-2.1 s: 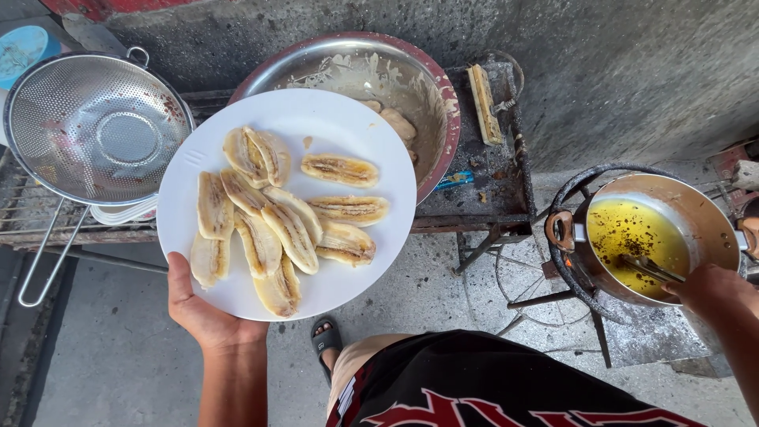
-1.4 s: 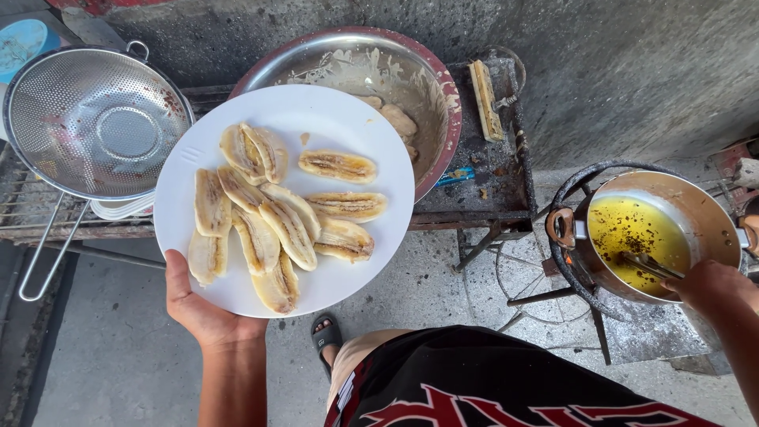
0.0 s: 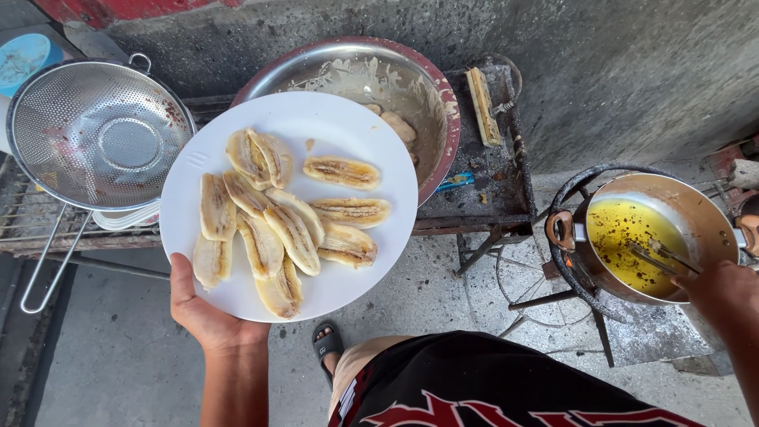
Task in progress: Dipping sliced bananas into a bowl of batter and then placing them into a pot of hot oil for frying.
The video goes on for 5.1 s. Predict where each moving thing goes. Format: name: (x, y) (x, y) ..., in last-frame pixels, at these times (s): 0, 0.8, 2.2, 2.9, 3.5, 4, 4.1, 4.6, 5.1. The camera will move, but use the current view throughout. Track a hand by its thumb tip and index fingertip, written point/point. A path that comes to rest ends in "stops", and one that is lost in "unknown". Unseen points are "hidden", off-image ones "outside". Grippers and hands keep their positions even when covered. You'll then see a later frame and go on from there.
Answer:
metal tongs: (674, 263) (693, 258) (695, 264) (695, 272) (702, 272) (716, 280) (721, 280) (730, 269) (692, 315)
right hand: (674, 282)/(702, 294) (696, 275)/(713, 288) (689, 289)/(714, 309) (693, 294)/(711, 314) (708, 295)/(709, 288) (713, 305)/(715, 330) (719, 305)/(719, 325) (730, 300)/(726, 327) (678, 332)/(714, 356)

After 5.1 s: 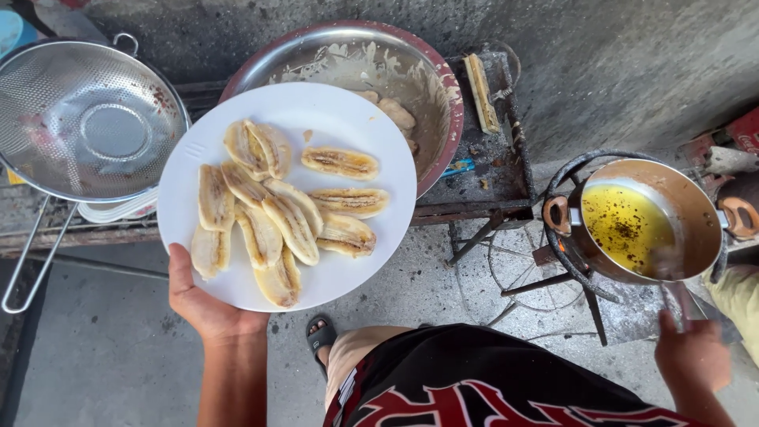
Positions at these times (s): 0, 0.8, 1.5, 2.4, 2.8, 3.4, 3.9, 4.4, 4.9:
white plate of sliced bananas: (287, 197) (294, 193) (294, 191) (296, 193) (291, 198) (257, 192) (200, 174) (95, 189) (68, 201)
metal tongs: (674, 297) (737, 266) (739, 265) (734, 279) (735, 275) (745, 303) (682, 243) (580, 148) (407, 119)
left hand: (169, 249)/(206, 204) (178, 239)/(215, 199) (179, 238)/(216, 196) (181, 238)/(217, 197) (177, 243)/(213, 203) (133, 233)/(177, 192) (50, 212)/(113, 171) outside/(6, 191) outside
right hand: (661, 313)/(694, 334) (722, 298)/(708, 315) (722, 293)/(706, 303) (741, 300)/(695, 302) (749, 298)/(701, 296) (749, 308)/(740, 297) (710, 273)/(693, 270) (581, 205)/(568, 212) (415, 174)/(437, 177)

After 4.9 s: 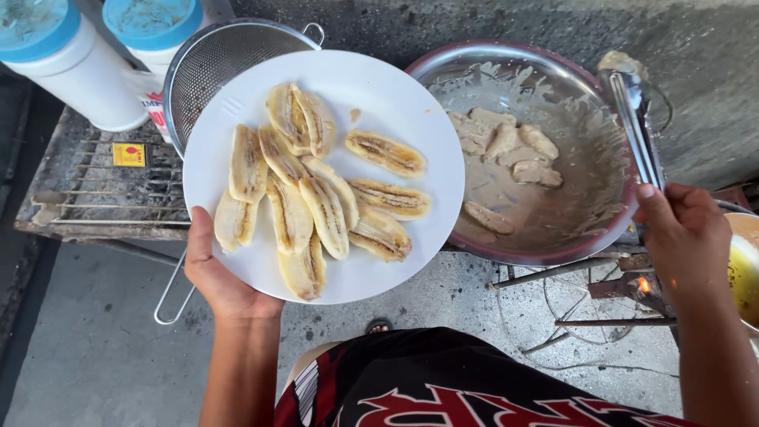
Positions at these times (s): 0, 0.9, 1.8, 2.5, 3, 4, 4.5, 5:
white plate of sliced bananas: (324, 177) (285, 179) (288, 167) (322, 172) (325, 175) (312, 179) (312, 180) (317, 184)
metal tongs: (637, 136) (611, 155) (610, 155) (615, 168) (633, 195) (612, 180) stops
left hand: (195, 209)/(234, 173) (154, 222)/(193, 180) (158, 214)/(198, 172) (194, 205)/(234, 168) (200, 202)/(241, 168) (185, 213)/(230, 178) (187, 213)/(228, 178) (191, 215)/(231, 182)
right hand: (647, 191)/(653, 195) (616, 205)/(636, 205) (616, 203)/(637, 206) (620, 216)/(647, 219) (633, 239)/(673, 238) (629, 204)/(670, 184) (624, 199)/(657, 182) (624, 201)/(662, 184)

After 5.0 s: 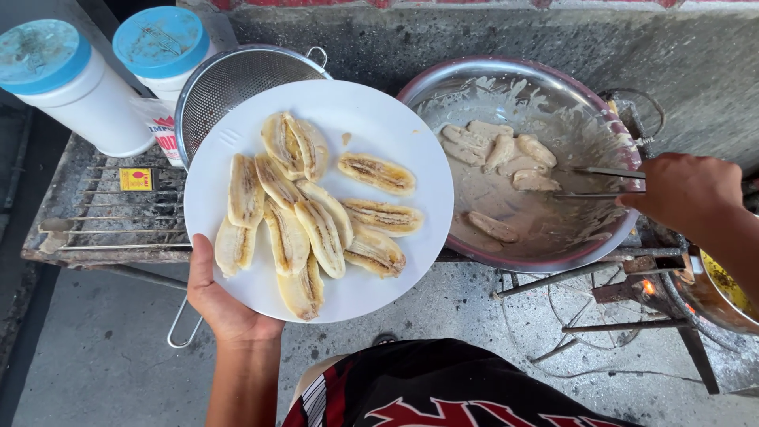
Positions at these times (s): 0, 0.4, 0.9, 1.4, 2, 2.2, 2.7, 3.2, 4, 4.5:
white plate of sliced bananas: (319, 200) (318, 200) (312, 197) (304, 192) (303, 196) (305, 195) (303, 195) stops
metal tongs: (605, 183) (601, 183) (611, 167) (599, 169) (611, 163) (593, 172) (577, 184) (582, 185) (582, 185) (562, 188)
batter-coated banana slice: (535, 181) (535, 181) (535, 181) (533, 167) (535, 156) (534, 152) (529, 157) (529, 157) (523, 164) (521, 160)
left hand: (196, 237)/(233, 201) (196, 237)/(235, 200) (191, 238)/(228, 200) (183, 242)/(220, 201) (183, 243)/(218, 204) (185, 241)/(221, 203) (184, 241)/(222, 202) (182, 241)/(218, 203) stops
right hand: (618, 206)/(653, 188) (623, 211)/(639, 183) (628, 192)/(646, 164) (614, 191)/(627, 158) (627, 184)/(659, 179) (607, 194)/(654, 177) (604, 198)/(649, 203) (616, 196)/(650, 202) (612, 191)/(627, 209) (586, 194)/(597, 210)

